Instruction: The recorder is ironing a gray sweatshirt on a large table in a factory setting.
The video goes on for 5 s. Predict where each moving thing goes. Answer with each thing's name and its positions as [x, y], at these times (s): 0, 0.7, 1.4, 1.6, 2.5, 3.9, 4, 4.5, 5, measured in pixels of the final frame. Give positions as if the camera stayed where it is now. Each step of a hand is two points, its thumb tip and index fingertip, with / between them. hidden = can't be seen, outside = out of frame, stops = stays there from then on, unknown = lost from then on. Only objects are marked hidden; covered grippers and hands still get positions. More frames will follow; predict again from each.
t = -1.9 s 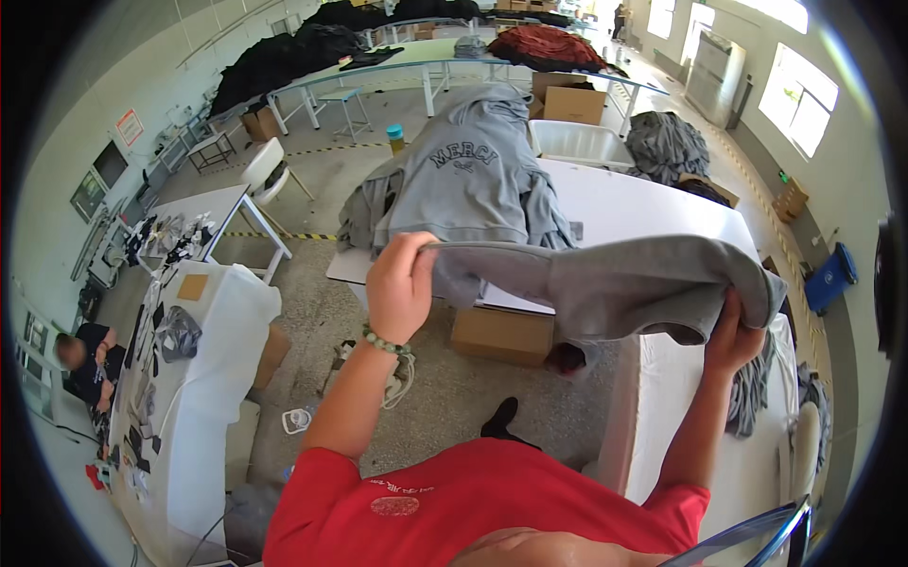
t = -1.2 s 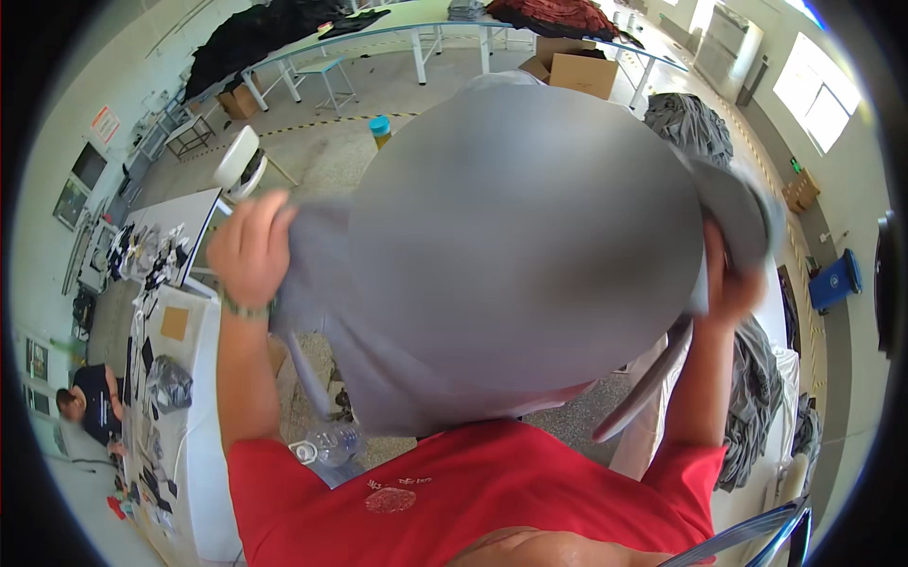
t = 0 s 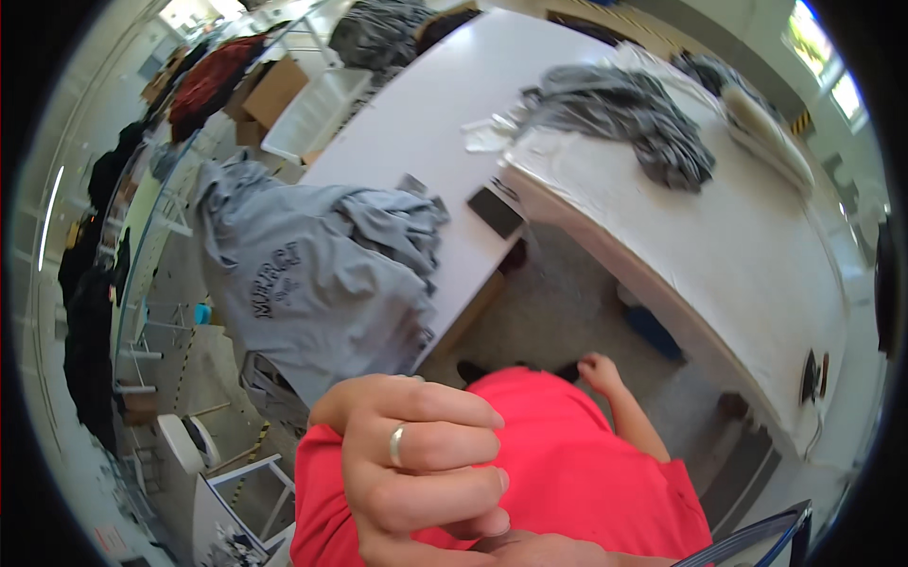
gray hooded sweatshirt: [624, 106] [624, 106] [624, 106] [624, 106] [624, 106] [624, 106] [624, 106] [572, 139] [597, 124]
left hand: [485, 509]/[497, 558] [805, 403]/[841, 400] [759, 148]/[772, 125] [742, 118]/[741, 106] [844, 165]/[837, 170] [738, 203]/[737, 208] [725, 189]/[720, 195] [669, 182]/[675, 197] [711, 159]/[719, 166]
right hand: [583, 365]/[584, 361] [647, 421]/[646, 421] [711, 203]/[708, 203] [755, 125]/[751, 114] unknown

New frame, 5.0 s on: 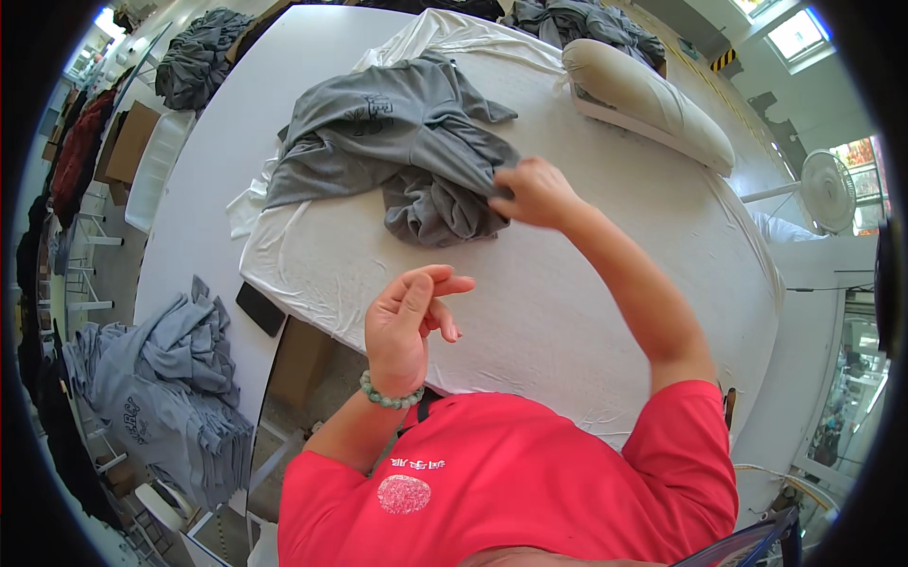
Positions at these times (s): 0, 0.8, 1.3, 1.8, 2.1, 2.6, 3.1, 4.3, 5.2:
gray hooded sweatshirt: [397, 130] [656, 374] [718, 482] [758, 440] [706, 448] [708, 444] [564, 219] [596, 318] [562, 339]
left hand: [420, 276]/[445, 278] [652, 398]/[647, 385] [710, 460]/[731, 450] [703, 439]/[706, 439] [684, 429]/[687, 426] [664, 462]/[670, 466] [539, 251]/[551, 230] [599, 375]/[607, 368] [613, 320]/[610, 304]
right hand: [503, 204]/[510, 194] [758, 417]/[764, 422] unknown

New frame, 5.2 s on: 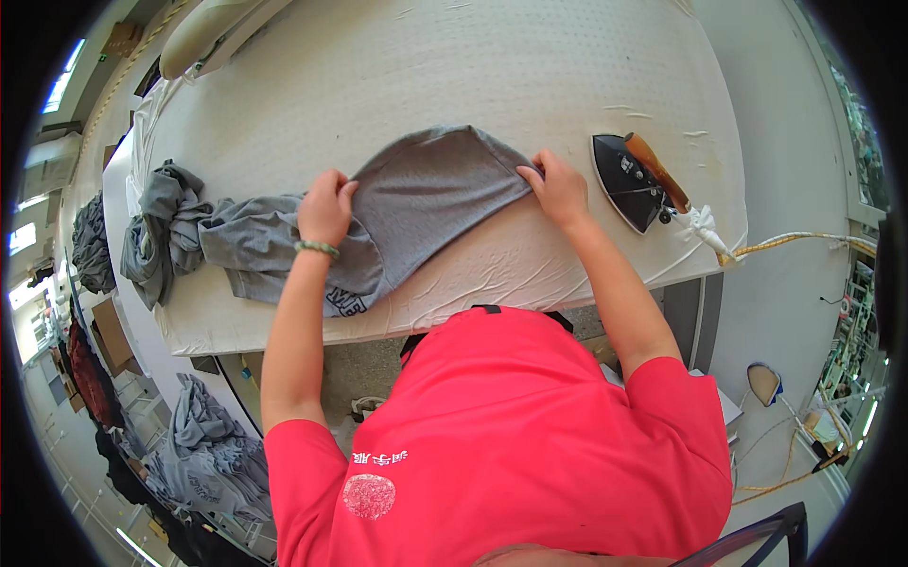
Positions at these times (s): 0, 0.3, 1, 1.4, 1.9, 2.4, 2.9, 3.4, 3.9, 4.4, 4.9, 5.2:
gray hooded sweatshirt: [355, 234] [356, 235] [327, 248] [329, 232] [355, 229] [357, 231] [365, 234] [359, 234] [359, 234] [359, 234] [358, 246] [341, 247]
black steam iron with wooden handle: [634, 179] [634, 179] [634, 179] [634, 179] [634, 179] [634, 179] [634, 179] [627, 191] [538, 201] [458, 238] [496, 181] [393, 220]
left hand: [355, 186]/[343, 173] [409, 132]/[402, 132] [383, 175]/[365, 164] [368, 232]/[358, 228] [409, 287]/[406, 282] [478, 256]/[467, 213] [468, 276]/[448, 233] [503, 258]/[483, 217] [465, 285]/[439, 253] [344, 280]/[333, 258] [361, 203]/[353, 204] [351, 201]/[348, 206]
right hand: [521, 173]/[533, 168] [517, 174]/[529, 170] [439, 200]/[433, 161] [429, 226]/[407, 198] [533, 170]/[554, 181] [523, 178]/[536, 172] [544, 185]/[551, 168] [641, 195]/[651, 174] [540, 203]/[551, 186] [461, 254]/[473, 229] [499, 175]/[521, 168] [407, 239]/[413, 217]

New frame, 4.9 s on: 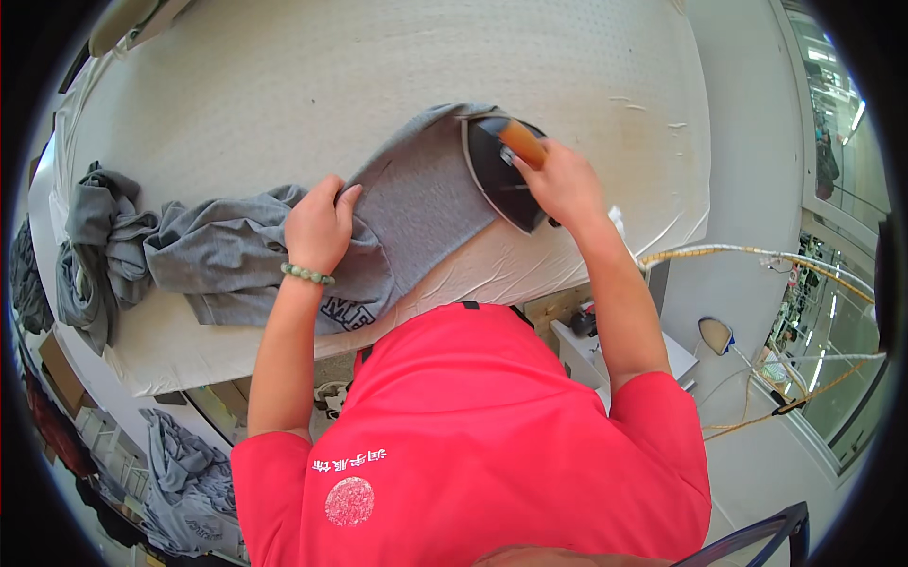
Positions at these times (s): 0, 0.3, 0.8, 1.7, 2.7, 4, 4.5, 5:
gray hooded sweatshirt: [348, 241] [329, 244] [330, 233] [195, 193] [440, 189] [297, 201] [309, 198] [311, 211]
black steam iron with wooden handle: [508, 167] [403, 212] [598, 181] [640, 165] stops
left hand: [356, 191]/[342, 192] [343, 190]/[336, 194] [424, 219]/[413, 218] unknown
right hand: [517, 163]/[535, 155] [421, 235]/[426, 209] [612, 168]/[617, 162] [533, 165]/[540, 123] [643, 146]/[645, 123] [577, 192]/[577, 175] [564, 193]/[569, 183] [575, 212]/[565, 196]

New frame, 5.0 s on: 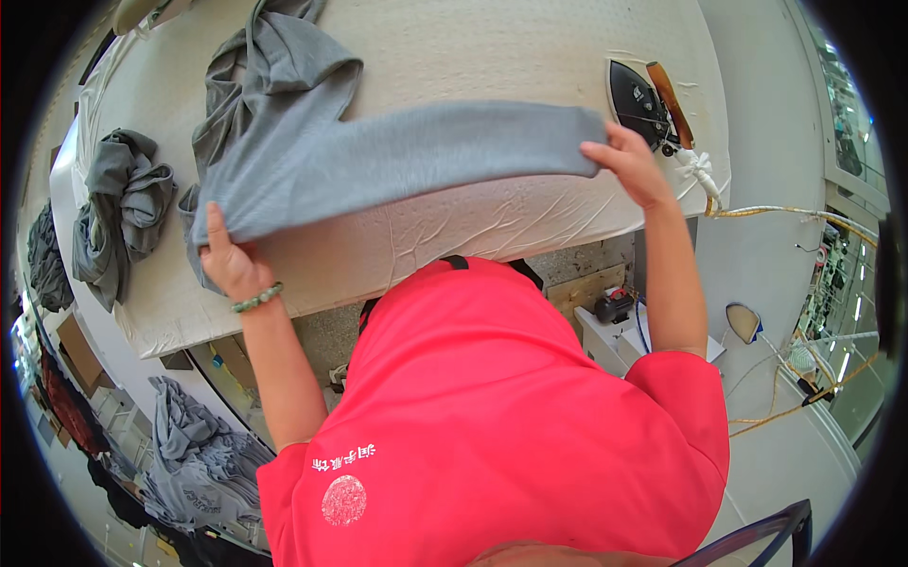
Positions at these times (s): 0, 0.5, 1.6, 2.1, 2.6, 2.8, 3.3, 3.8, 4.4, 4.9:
black steam iron with wooden handle: [645, 105] [645, 105] [645, 105] [645, 105] [645, 105] [643, 110] [626, 116] [624, 129] [578, 168] [526, 144]
left hand: [221, 208]/[222, 202] [293, 232]/[296, 249] [411, 186]/[403, 146] [530, 185]/[535, 149] [559, 182]/[566, 152] [554, 181]/[562, 152] [554, 177]/[564, 149] [558, 182]/[562, 157] [506, 184]/[506, 159] [408, 169]/[390, 146]
right hand: [578, 153]/[568, 141] [578, 184]/[570, 171] [430, 194]/[429, 153] [573, 179]/[579, 153] [587, 186]/[587, 159] [647, 117]/[658, 92] [634, 105]/[638, 110] [628, 118]/[634, 125] [596, 175]/[591, 154] [531, 133]/[533, 113]

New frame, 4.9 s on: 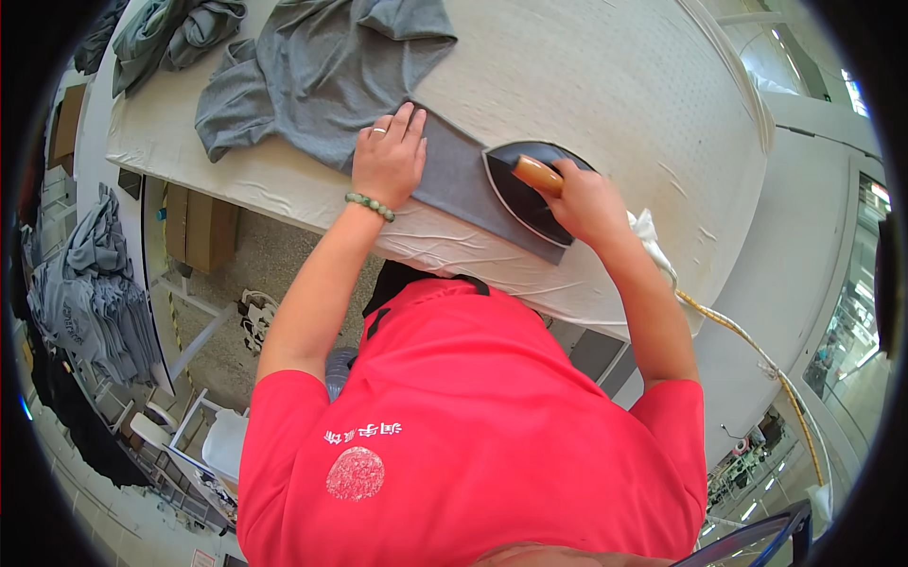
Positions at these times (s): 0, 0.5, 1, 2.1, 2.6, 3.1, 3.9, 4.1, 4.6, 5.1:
gray hooded sweatshirt: [348, 78] [348, 78] [359, 73] [428, 244] [204, 150] [347, 96] [272, 52] [181, 77] [346, 108] [340, 101]
black steam iron with wooden handle: [536, 189] [526, 157] [642, 239] [664, 230] stops
left hand: [425, 145]/[424, 116] [283, 178]/[284, 168] [273, 106]/[284, 110] [237, 241]/[251, 230] unknown
right hand: [547, 183]/[560, 169] [545, 151]/[560, 138] [655, 233]/[660, 242] [497, 134]/[476, 106] [551, 175]/[549, 138] [568, 216]/[576, 214] [590, 130]/[598, 92] [522, 178]/[542, 105] [571, 231]/[578, 212] [558, 211]/[581, 201]

